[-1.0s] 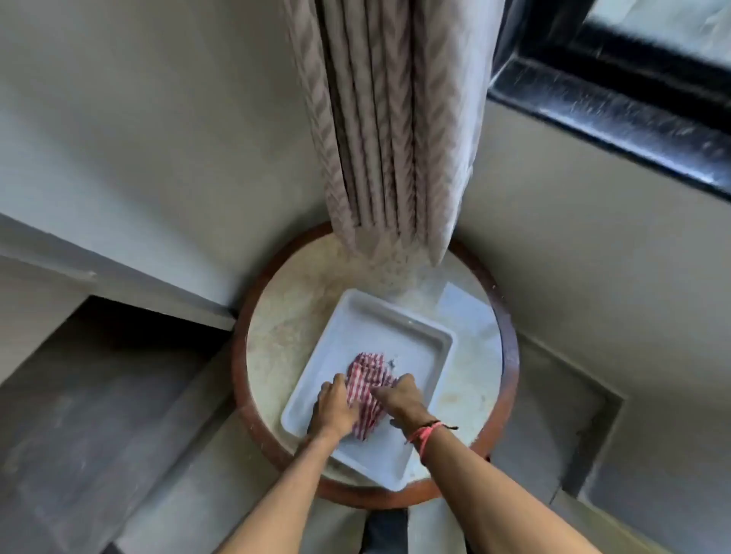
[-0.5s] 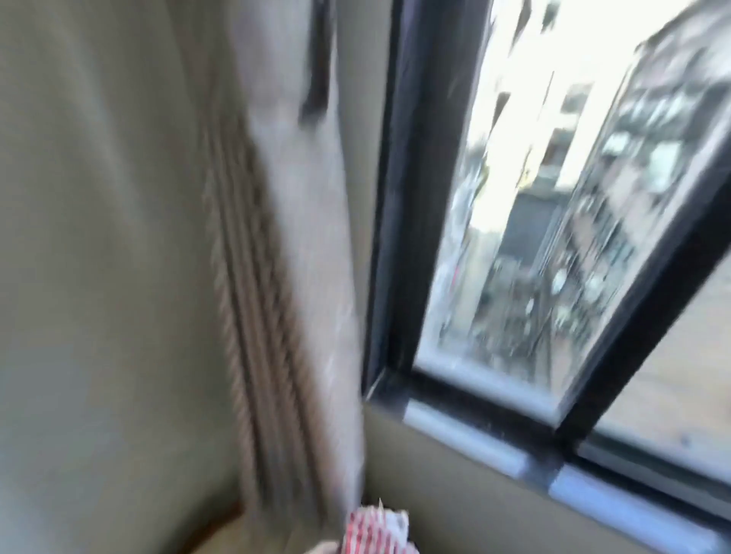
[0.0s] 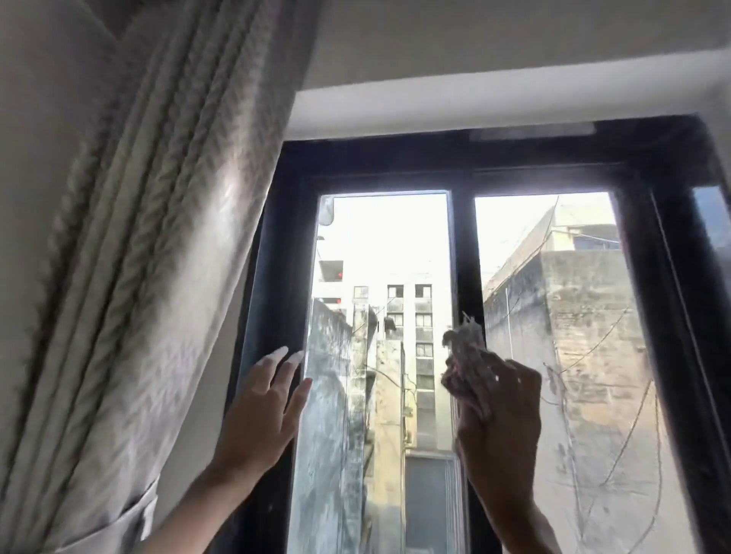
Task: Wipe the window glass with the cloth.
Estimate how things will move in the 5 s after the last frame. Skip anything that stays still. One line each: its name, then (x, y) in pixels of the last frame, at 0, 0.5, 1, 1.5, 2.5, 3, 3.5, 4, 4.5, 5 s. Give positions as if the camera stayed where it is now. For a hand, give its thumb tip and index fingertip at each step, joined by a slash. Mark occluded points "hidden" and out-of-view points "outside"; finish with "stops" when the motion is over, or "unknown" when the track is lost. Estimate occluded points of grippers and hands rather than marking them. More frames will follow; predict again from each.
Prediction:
red and white checkered cloth: (467, 363) (409, 320) (359, 357) (369, 436) (424, 436) (599, 342) (578, 325) (509, 391) (563, 412) (548, 366)
left hand: (305, 380)/(300, 355) (310, 393)/(301, 358) (308, 393)/(303, 358) (308, 398)/(304, 362) (347, 393)/(335, 351) (477, 374)/(465, 334) stops
right hand: (468, 397)/(474, 360) (396, 330)/(413, 307) (357, 373)/(360, 351) (367, 453)/(372, 425) (421, 453)/(415, 434) (605, 355)/(611, 332) (576, 339)/(576, 314) (520, 406)/(508, 382) (575, 421)/(562, 401) (556, 388)/(548, 365)

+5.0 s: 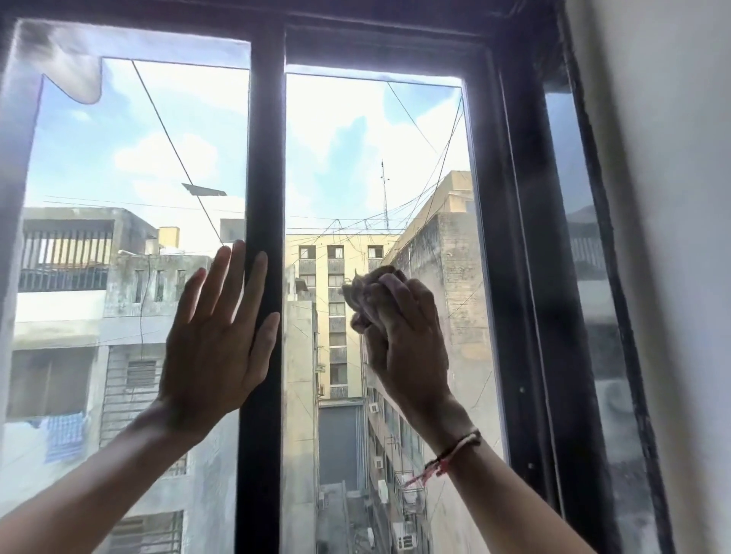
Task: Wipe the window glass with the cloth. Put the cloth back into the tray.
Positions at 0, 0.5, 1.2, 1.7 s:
red and white checkered cloth: (370, 292) (341, 325) hidden hidden
right hand: (376, 318)/(372, 291) (337, 328)/(332, 325) unknown

